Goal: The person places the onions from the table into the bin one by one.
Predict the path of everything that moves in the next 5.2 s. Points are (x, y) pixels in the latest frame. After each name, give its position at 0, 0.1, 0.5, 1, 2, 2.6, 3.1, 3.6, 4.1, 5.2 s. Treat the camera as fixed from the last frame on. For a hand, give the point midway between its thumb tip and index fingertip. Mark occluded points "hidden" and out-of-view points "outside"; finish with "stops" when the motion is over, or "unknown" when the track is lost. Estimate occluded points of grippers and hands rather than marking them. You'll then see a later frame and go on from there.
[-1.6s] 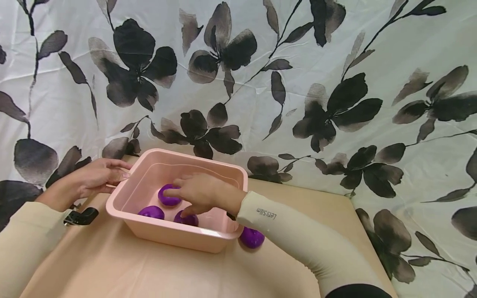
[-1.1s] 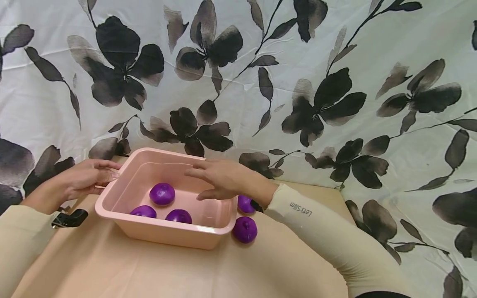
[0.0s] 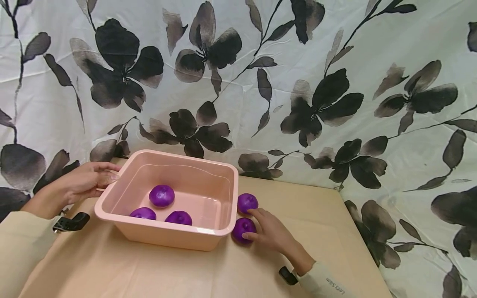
purple onion: (244, 231) (244, 231) (241, 230) (241, 233) (246, 229) (254, 219) (256, 206) (244, 195) (228, 190) (191, 169)
right hand: (250, 223) (248, 226) (244, 231) (243, 233) (251, 229) (257, 220) (257, 208) (244, 199) (231, 191) (195, 169)

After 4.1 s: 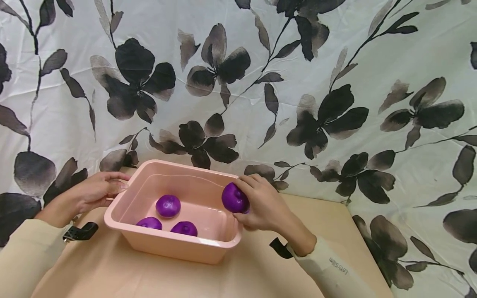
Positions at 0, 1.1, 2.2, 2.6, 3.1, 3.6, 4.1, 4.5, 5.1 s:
purple onion: (236, 198) (201, 177) (189, 184) (188, 190) (184, 199) (188, 204) (187, 208) (194, 210) (194, 210)
right hand: (239, 199) (204, 178) (192, 187) (190, 192) (189, 201) (190, 205) (189, 210) (189, 199) (227, 173)

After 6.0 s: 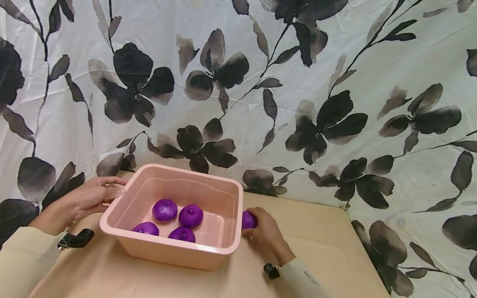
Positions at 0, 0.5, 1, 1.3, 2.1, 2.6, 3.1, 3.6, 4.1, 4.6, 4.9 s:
purple onion: (248, 220) (246, 220) (250, 218) (254, 214) (261, 205) (251, 201) (228, 196) (214, 197) (213, 206) (210, 213) (208, 216)
right hand: (249, 221) (247, 221) (252, 218) (256, 215) (262, 207) (250, 203) (228, 196) (215, 196) (213, 208) (211, 216) (209, 219)

